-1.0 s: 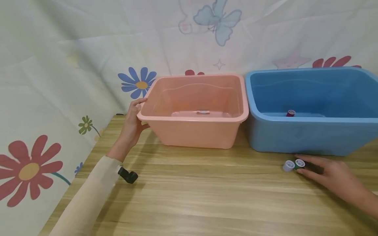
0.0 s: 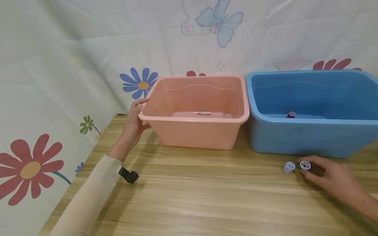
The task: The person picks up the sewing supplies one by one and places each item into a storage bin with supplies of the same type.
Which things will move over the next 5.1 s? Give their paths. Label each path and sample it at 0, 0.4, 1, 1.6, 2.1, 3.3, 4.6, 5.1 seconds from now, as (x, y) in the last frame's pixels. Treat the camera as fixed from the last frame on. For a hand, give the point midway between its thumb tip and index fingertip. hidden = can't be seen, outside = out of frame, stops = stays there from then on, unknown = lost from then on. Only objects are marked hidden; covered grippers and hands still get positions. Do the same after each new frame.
dark green thread spool: (304, 166) (306, 164) (304, 161) (302, 156) (302, 152) (317, 108) (302, 72) (291, 63)
right hand: (293, 165) (292, 165) (289, 158) (285, 154) (284, 152) (293, 109) (285, 80) (278, 72)

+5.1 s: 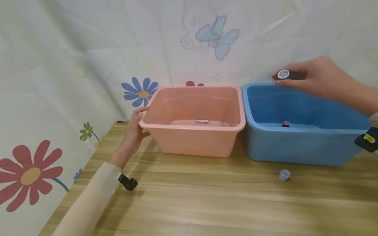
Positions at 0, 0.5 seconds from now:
dark green thread spool: (283, 75) (283, 65)
right hand: (271, 83) (269, 73)

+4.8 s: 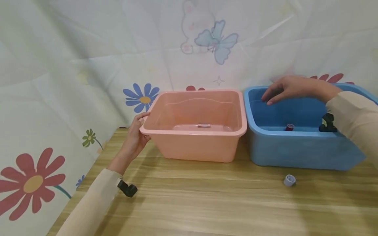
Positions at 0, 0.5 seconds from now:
right hand: (259, 103) (260, 93)

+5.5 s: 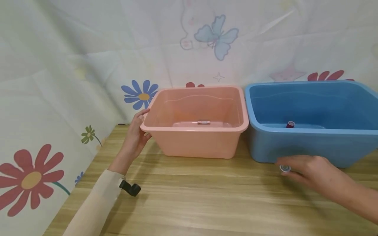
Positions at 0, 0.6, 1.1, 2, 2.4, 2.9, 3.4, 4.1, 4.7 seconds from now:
pale lavender thread spool: (285, 168) (287, 158) (287, 154) (286, 152) (289, 148) (295, 146) (305, 142) (316, 134) (320, 124)
right hand: (271, 169) (271, 159) (275, 153) (275, 153) (279, 149) (285, 147) (293, 142) (303, 135) (308, 126)

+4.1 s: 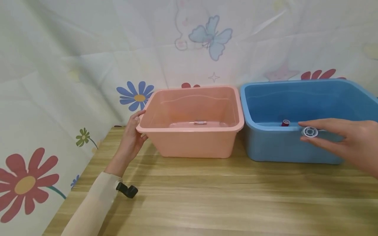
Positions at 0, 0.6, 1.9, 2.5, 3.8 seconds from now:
pale lavender thread spool: (309, 132) (313, 121) (317, 103) (314, 93) (289, 81)
right hand: (297, 133) (302, 124) (304, 108) (298, 96) (279, 87)

